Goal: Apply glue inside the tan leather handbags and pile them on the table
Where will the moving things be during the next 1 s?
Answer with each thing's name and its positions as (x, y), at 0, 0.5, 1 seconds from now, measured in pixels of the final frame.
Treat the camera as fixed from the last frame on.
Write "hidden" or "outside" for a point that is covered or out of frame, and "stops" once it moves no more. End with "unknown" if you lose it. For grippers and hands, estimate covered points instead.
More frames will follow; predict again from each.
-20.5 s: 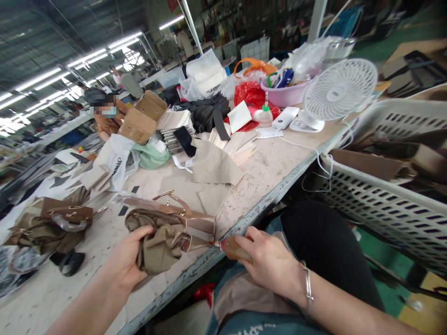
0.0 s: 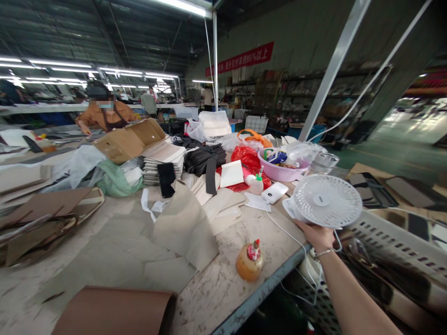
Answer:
tan leather handbag with wrapped handle: (115, 315) outside outside

